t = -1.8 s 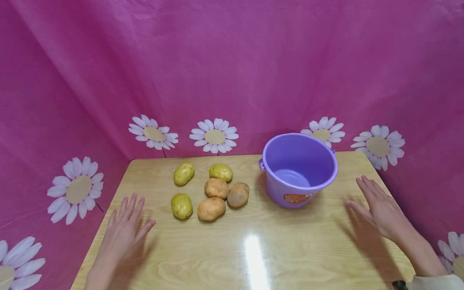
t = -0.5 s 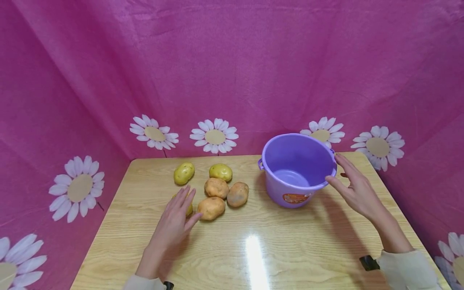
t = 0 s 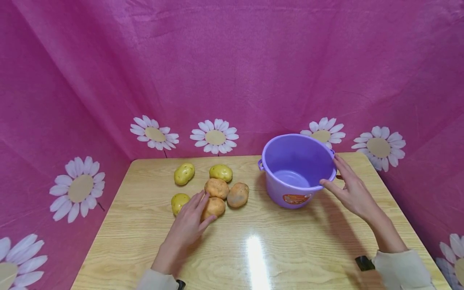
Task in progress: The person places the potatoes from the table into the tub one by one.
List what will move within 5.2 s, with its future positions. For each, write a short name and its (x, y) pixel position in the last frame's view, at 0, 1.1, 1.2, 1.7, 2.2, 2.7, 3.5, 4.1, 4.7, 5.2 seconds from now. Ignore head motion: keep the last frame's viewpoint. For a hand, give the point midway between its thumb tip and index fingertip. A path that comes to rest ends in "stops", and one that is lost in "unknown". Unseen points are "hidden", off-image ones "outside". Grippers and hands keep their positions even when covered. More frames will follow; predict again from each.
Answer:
large tan potato: (213, 208) (213, 209) (213, 209) (212, 208) (211, 199) (213, 187) (214, 173) (228, 166) (258, 158) (284, 155)
left hand: (216, 202) (216, 206) (216, 207) (215, 205) (215, 195) (216, 184) (218, 171) (232, 164) (260, 156) (285, 154)

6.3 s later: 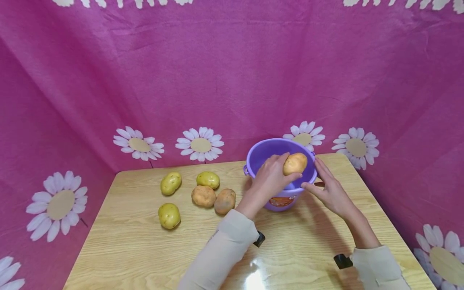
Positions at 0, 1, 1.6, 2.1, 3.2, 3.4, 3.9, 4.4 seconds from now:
large tan potato: (294, 165) (267, 176) stops
left hand: (294, 162) (278, 163) (236, 163) (202, 168) (164, 194) (166, 201) (170, 212) (173, 211)

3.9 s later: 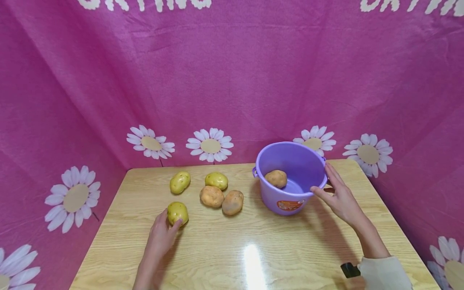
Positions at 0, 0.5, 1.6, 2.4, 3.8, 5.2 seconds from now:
yellow-green potato: (178, 213) (178, 213) (178, 212) (176, 209) (190, 182) (241, 161)
left hand: (178, 211) (181, 210) (182, 209) (180, 206) (193, 180) (241, 159)

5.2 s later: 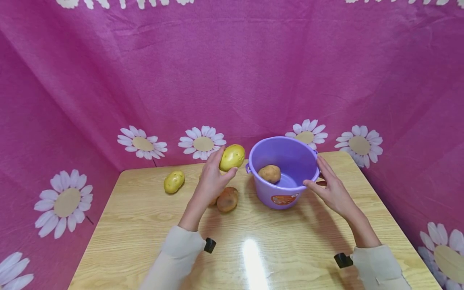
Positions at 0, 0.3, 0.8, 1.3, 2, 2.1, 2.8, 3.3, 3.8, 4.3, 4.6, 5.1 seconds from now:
yellow-green potato: (232, 158) (245, 157) (267, 157) (278, 160) (297, 176) (283, 185) stops
left hand: (233, 156) (246, 155) (266, 154) (277, 157) (294, 158) (295, 158) (276, 157) (246, 156) (230, 162) (226, 175) (226, 184) (229, 194)

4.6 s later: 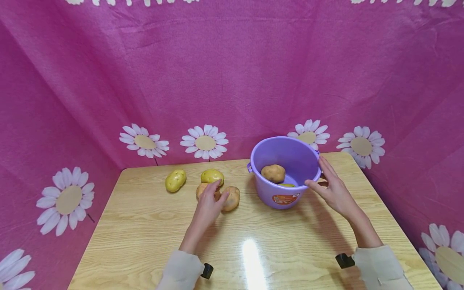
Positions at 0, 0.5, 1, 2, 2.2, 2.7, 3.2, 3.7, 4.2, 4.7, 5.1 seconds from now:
tan potato with a gray patch: (230, 199) (230, 198) (231, 198) (231, 196) (231, 195) (229, 191) (226, 185) (222, 176) (218, 167) (216, 164) (221, 160)
left hand: (228, 184) (231, 193) (233, 196) (233, 193) (233, 193) (231, 189) (229, 183) (225, 174) (221, 165) (220, 163) (225, 159)

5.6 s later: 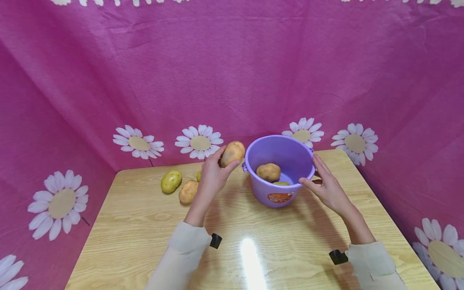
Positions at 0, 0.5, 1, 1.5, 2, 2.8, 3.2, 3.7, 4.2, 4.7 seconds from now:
tan potato with a gray patch: (232, 155) (251, 153) (272, 155) (287, 157) (284, 174) stops
left hand: (235, 153) (255, 151) (274, 153) (288, 154) (290, 154) (278, 153) (258, 152) (235, 151) (208, 157) (186, 161)

